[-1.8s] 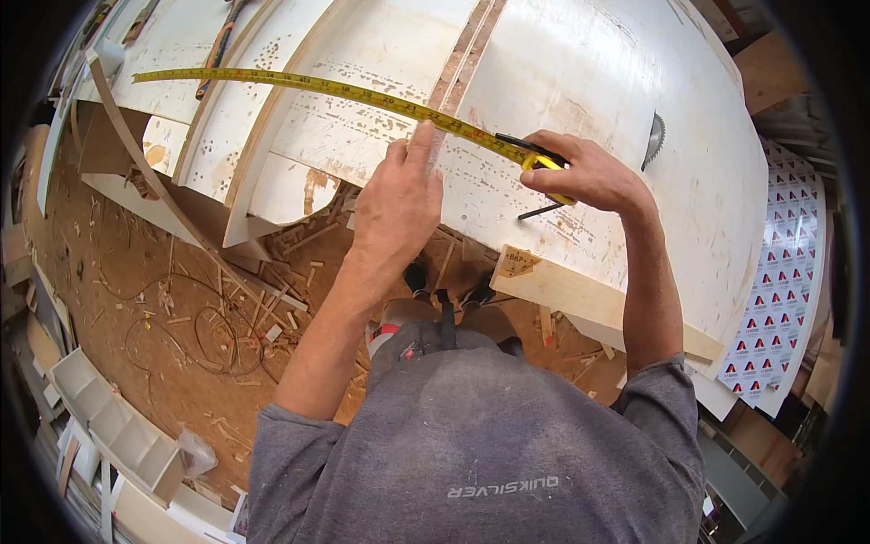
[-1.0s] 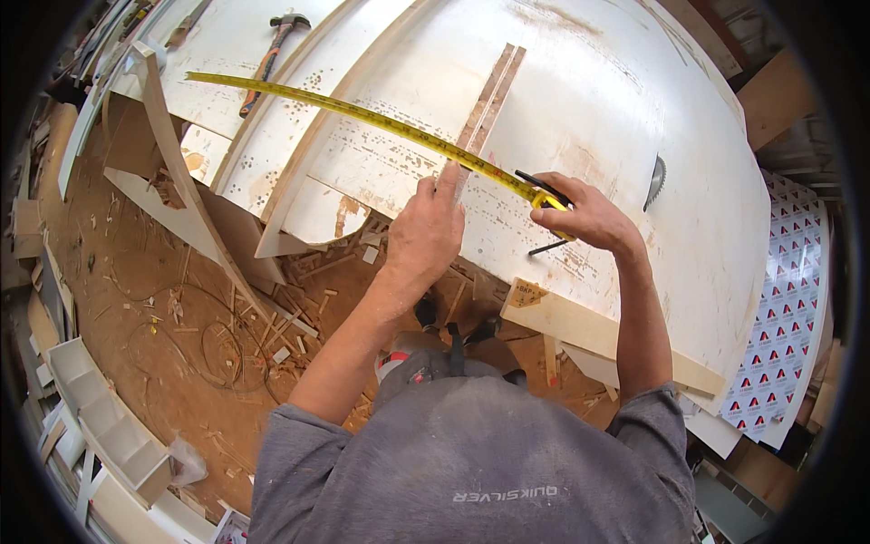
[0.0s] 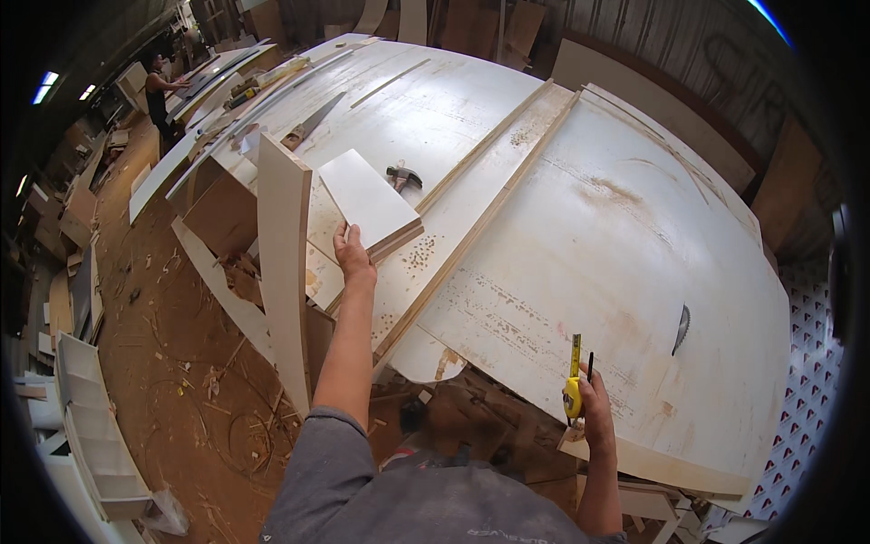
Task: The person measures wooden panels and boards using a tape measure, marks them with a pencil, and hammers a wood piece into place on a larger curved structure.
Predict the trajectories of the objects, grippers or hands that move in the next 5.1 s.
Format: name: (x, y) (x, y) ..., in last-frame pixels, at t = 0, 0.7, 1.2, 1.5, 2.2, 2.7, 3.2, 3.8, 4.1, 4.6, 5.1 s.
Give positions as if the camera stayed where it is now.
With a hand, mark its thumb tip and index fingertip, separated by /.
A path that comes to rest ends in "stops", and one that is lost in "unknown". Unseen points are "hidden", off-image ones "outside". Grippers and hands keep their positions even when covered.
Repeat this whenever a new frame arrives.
yellow tape measure: (572, 398) (388, 226) (360, 180) stops
black pencil: (590, 367) (401, 202) (381, 175) (450, 281) (403, 260) (359, 222) stops
stack of small white boards: (368, 204) (335, 198) (329, 181) (323, 181) (342, 200) stops
white L-shaped carpenter's square: (483, 228) (483, 228) (483, 228) (483, 228) (483, 228) (483, 228) (483, 228) (506, 208) (499, 219) (408, 161) (189, 109)
long pale wooden strip: (659, 468) (659, 468) (659, 468) (659, 468) (659, 468) (659, 468) (663, 469) (717, 470) (730, 460) stops
left hand: (354, 223)/(348, 216) (339, 216)/(319, 214) (344, 232)/(326, 218) (345, 229)/(325, 214) (358, 269)/(348, 249) (354, 299)/(352, 274) (381, 315)/(381, 288) (383, 353)/(383, 321) (375, 352)/(368, 340) (295, 272)/(299, 277) (172, 141)/(184, 140)
right hand: (582, 380)/(579, 367) (385, 197)/(392, 213) (371, 183)/(388, 180) (443, 279)/(445, 279) (390, 275)/(405, 252) (455, 348)/(462, 337) (583, 443)/(578, 446) (651, 518)/(646, 515) (580, 517)/(575, 519) (471, 420)/(475, 417) (450, 373)/(452, 365)

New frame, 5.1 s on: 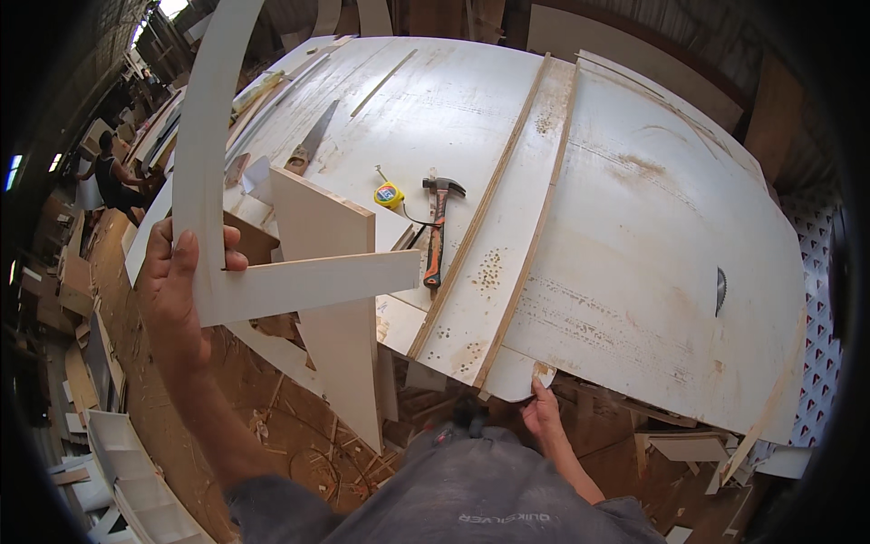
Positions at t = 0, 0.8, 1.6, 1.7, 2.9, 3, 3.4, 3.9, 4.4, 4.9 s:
claw hammer with orange and black handle: (438, 231) (438, 231) (438, 231) (438, 231) (497, 240) (519, 252) (616, 272) (624, 367) (571, 402) (553, 395)
white L-shaped carpenter's square: (201, 177) (400, 98) (371, 140) (388, 130) (402, 131) stops
long T-shaped wooden saw fence: (514, 218) (519, 204) (522, 201) (540, 206) (608, 248) (617, 255) (628, 267) (628, 306) (591, 326) (559, 320)
left hand: (187, 229)/(202, 220) (415, 135)/(418, 135) (396, 169)/(388, 169) (419, 166)/(411, 163) (500, 232)/(499, 203) (522, 238)/(518, 206) (622, 270)/(616, 219) (563, 389)/(580, 424) (484, 379)/(520, 422) (452, 373)/(496, 415)
right hand: (535, 379)/(531, 370) (535, 382)/(529, 374) (575, 391)/(578, 386) (607, 398)/(611, 399) (584, 447)/(601, 410) (586, 453)/(594, 408) (587, 342)/(584, 289) (612, 398)/(600, 392) (558, 422)/(547, 424) (545, 420)/(536, 414)

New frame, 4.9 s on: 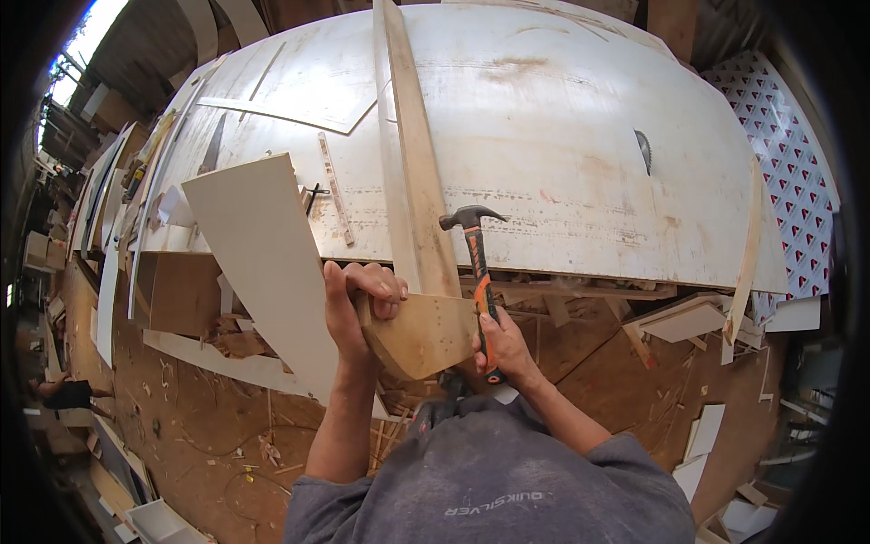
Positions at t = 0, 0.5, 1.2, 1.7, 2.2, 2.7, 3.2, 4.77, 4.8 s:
claw hammer with orange and black handle: (483, 286) (482, 269) (439, 98) (439, 109) (596, 252) (593, 277) (586, 264) (591, 250) (587, 242)
long T-shaped wooden saw fence: (415, 184) (421, 159) (429, 97) (439, 99) (468, 141) (452, 166) (455, 162) (489, 145) (490, 144)
left hand: (323, 266)/(383, 296) (323, 260)/(375, 303) (344, 326)/(404, 355) (342, 330)/(397, 352) (581, 299)/(583, 277) (384, 327)/(370, 312) (395, 344)/(388, 348) (376, 298)/(355, 295) (374, 293)/(351, 287)
right hand: (485, 315)/(477, 314) (486, 299)/(479, 303) (437, 106)/(435, 118) (437, 115)/(434, 128) (584, 296)/(580, 278) (575, 314)/(584, 304) (577, 308)/(586, 289) (585, 292)/(590, 283) (583, 290)/(587, 281)

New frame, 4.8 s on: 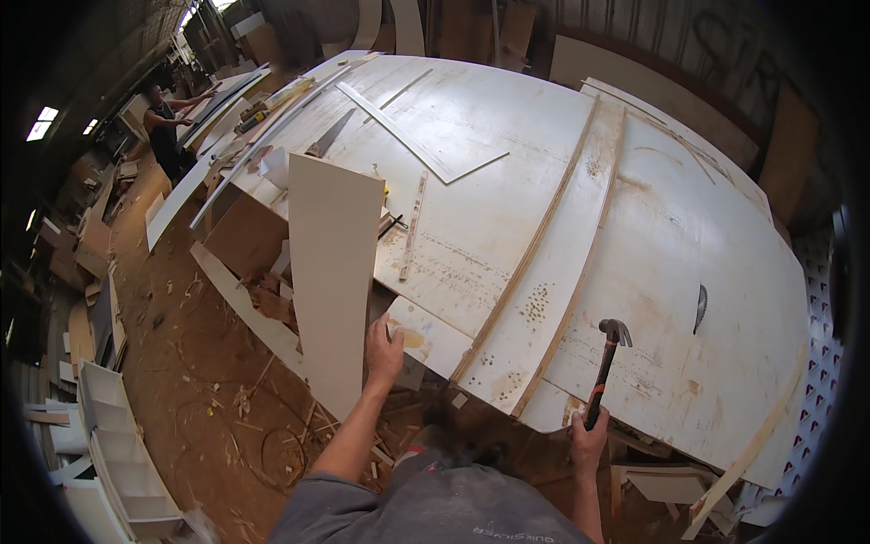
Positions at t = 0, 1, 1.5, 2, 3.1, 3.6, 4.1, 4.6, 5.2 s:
yellow tape measure: (385, 189) (385, 189) (385, 189) (385, 189) (385, 189) (385, 189) (380, 188) (401, 194) (504, 296)
claw hammer with orange and black handle: (602, 374) (466, 221) stops
white L-shaped carpenter's square: (400, 137) (403, 134) (401, 131) (512, 142) (572, 194) stops
long T-shaped wooden saw fence: (556, 252) (561, 199) (561, 199) (561, 199) (577, 248) (570, 218) stops
left hand: (401, 329)/(386, 314) (468, 290)/(465, 268) (467, 290)/(464, 271) (463, 288)/(460, 267) (457, 281)/(459, 261) (463, 286)/(461, 266) (459, 288)/(461, 267) (453, 286)/(453, 264) (444, 268)/(446, 259)
right hand: (577, 415)/(586, 409) (435, 175)/(442, 164) (434, 167)/(441, 154) (547, 213)/(563, 197) (548, 393)/(558, 386) (401, 204)/(406, 186) (370, 193)/(377, 193) (414, 180)/(412, 184) (531, 277)/(502, 270)

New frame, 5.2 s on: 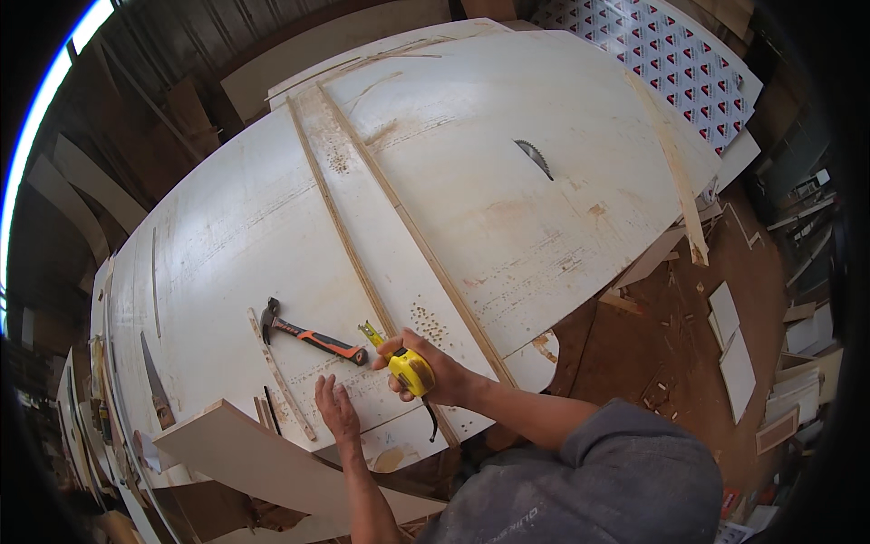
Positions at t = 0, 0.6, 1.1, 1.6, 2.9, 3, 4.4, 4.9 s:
yellow tape measure: (411, 371) (584, 356) (622, 347) (633, 188) (594, 160) (595, 160) (592, 165) (588, 164)
white L-shaped carpenter's square: (405, 224) (405, 224) (405, 224) (405, 224) (389, 223) (389, 222) (385, 221) (382, 238)
long T-shaped wooden saw fence: (378, 245) (378, 245) (378, 245) (378, 245) (351, 244) (350, 244) (342, 242) (343, 272)
left hand: (340, 387)/(332, 377) (517, 323)/(529, 327) (405, 285)/(423, 284) (426, 277)/(400, 281) unknown
right hand: (409, 336)/(382, 357) (573, 330)/(529, 328) (617, 375)/(581, 347) (638, 202)/(621, 185) (598, 170)/(583, 159) (599, 170)/(584, 159) (596, 174)/(581, 163) (591, 173)/(578, 161)

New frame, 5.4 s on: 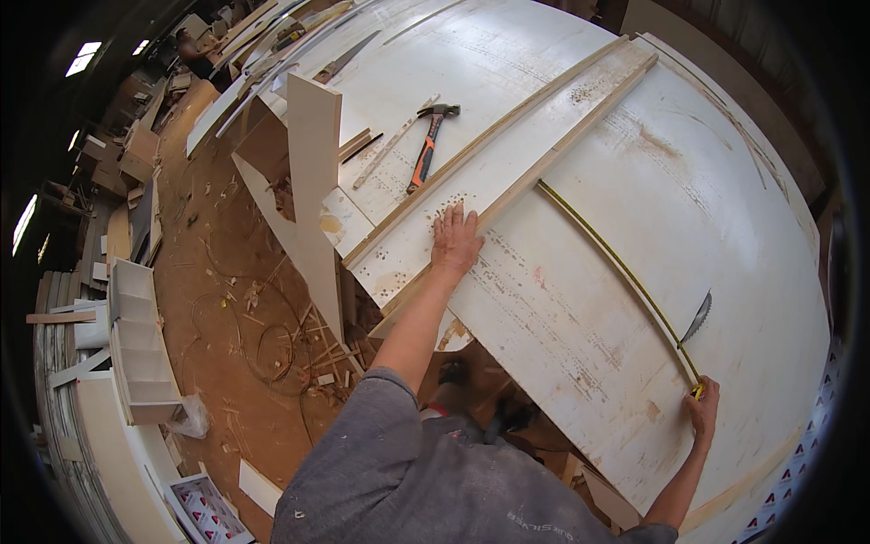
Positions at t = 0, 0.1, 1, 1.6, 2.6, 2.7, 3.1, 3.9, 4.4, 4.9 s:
yellow tape measure: (699, 390) (690, 406) (563, 416) (565, 420) (417, 314) (411, 295) (601, 396) (699, 393) (699, 388) (689, 376)
white L-shaped carpenter's square: (537, 174) (537, 174) (537, 174) (537, 174) (537, 174) (537, 174) (537, 174) (540, 158) (533, 153) (518, 139)
long T-shaped wooden saw fence: (506, 163) (506, 161) (506, 161) (506, 161) (506, 161) (506, 161) (506, 161) (516, 135) (512, 129) (500, 117)
large cream wooden panel: (315, 197) (315, 197) (294, 161) (266, 176) (300, 151) stops
left hand: (481, 239)/(470, 210) (486, 239)/(473, 210) (346, 94)/(337, 97) (271, 82)/(269, 86) (357, 196)/(376, 192) (390, 254)/(414, 255) (488, 216)/(496, 219) (441, 247)/(438, 214) (439, 250)/(429, 222) (424, 234)/(417, 207)
right hand: (691, 398)/(702, 376) (679, 414)/(692, 392) (546, 416)/(583, 400) (551, 416)/(585, 407) (397, 315)/(437, 289) (392, 299)/(429, 265) (584, 403)/(609, 368) (693, 402)/(701, 381) (694, 394)/(700, 376) (683, 385)/(691, 367)

